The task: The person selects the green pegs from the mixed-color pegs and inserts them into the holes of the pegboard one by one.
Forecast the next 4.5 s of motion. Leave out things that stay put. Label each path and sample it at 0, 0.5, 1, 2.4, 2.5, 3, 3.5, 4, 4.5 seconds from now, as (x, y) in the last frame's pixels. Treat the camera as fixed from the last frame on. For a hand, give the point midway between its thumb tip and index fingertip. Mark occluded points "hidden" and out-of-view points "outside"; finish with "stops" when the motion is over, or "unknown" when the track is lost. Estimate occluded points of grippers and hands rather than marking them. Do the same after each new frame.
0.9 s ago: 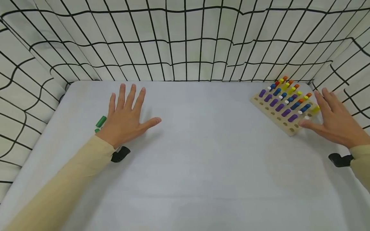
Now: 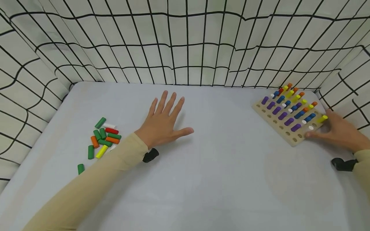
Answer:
wooden pegboard with colored pegs: (288, 116) (287, 116) (286, 117) (281, 119) (281, 118) (280, 119) (276, 120) (270, 122) (260, 124)
right hand: (308, 121) (306, 125) (302, 128) (295, 131) (294, 129) (291, 126) (287, 128) (280, 131) (270, 136)

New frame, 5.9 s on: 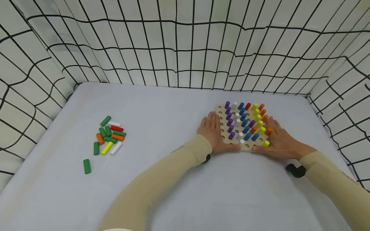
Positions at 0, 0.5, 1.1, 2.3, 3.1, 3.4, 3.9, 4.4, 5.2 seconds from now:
wooden pegboard with colored pegs: hidden (231, 130) (216, 135) (200, 143) stops

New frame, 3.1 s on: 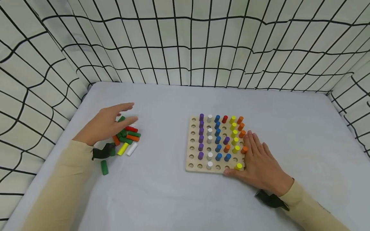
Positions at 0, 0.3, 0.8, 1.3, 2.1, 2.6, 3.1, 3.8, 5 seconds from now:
green peg: (121, 120) (121, 120) (121, 120) (121, 121) (120, 118) (118, 116) (125, 111) (144, 115) (170, 131)
left hand: (130, 112) (121, 111) (116, 116) (116, 120) (114, 117) (114, 116) (120, 111) (138, 113) (164, 130)

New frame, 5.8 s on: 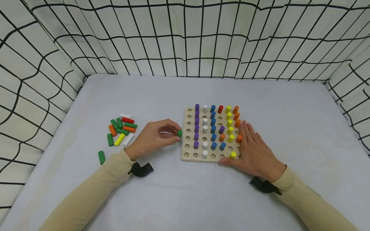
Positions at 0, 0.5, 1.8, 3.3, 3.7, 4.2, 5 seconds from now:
green peg: (180, 135) (185, 143) (187, 153) stops
green peg: (102, 157) (102, 157) (102, 157) (102, 157) (102, 157) (101, 161) (106, 145)
left hand: (173, 136) (177, 144) (177, 151) (102, 145) (100, 150) (104, 152) (102, 148)

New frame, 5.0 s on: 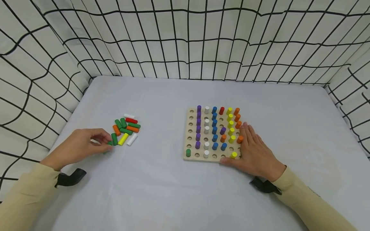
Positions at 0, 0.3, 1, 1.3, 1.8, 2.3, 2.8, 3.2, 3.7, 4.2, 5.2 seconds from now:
green peg: (110, 144) (112, 139) (127, 128) (137, 124) (149, 122) (161, 122) (174, 125) (179, 130) (184, 135) (185, 137) (188, 140)
left hand: (106, 147) (108, 142) (122, 130) (132, 125) (145, 123) (156, 124) (167, 128) (173, 133) (178, 137) (179, 138) (181, 141)

